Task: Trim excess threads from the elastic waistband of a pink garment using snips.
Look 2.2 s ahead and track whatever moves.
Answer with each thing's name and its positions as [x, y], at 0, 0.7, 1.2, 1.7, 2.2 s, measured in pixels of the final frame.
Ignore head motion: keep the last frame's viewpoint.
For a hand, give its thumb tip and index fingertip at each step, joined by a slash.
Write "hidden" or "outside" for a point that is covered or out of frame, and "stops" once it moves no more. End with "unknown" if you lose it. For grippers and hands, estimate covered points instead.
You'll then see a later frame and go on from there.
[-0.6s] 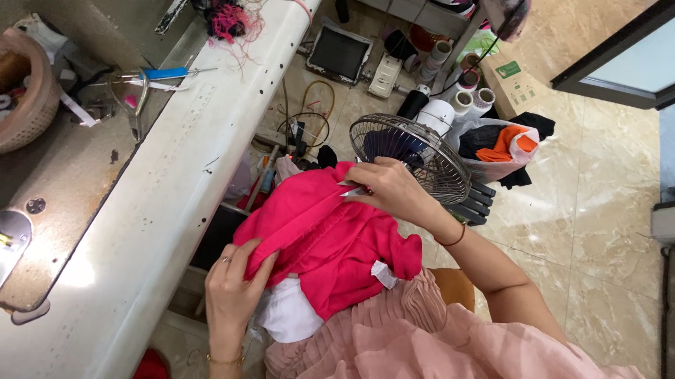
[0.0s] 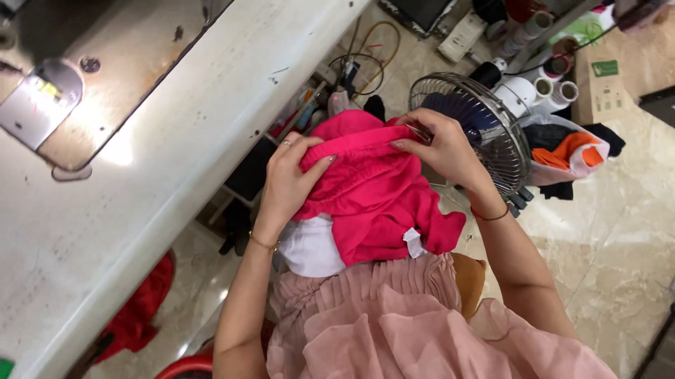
pink garment with elastic waistband: [369, 189] [349, 175] [345, 177] [294, 238] [198, 245]
metal thread snips: [416, 128] [396, 103] [409, 106] [371, 135] [148, 112]
left hand: [329, 159]/[318, 143] [263, 173]/[261, 156] [259, 211]/[251, 193] [183, 290]/[173, 279] [25, 333]/[6, 342]
right hand: [396, 144]/[400, 124] [389, 107]/[396, 100] [396, 115]/[394, 103] [392, 180]/[360, 152] [139, 125]/[155, 115]

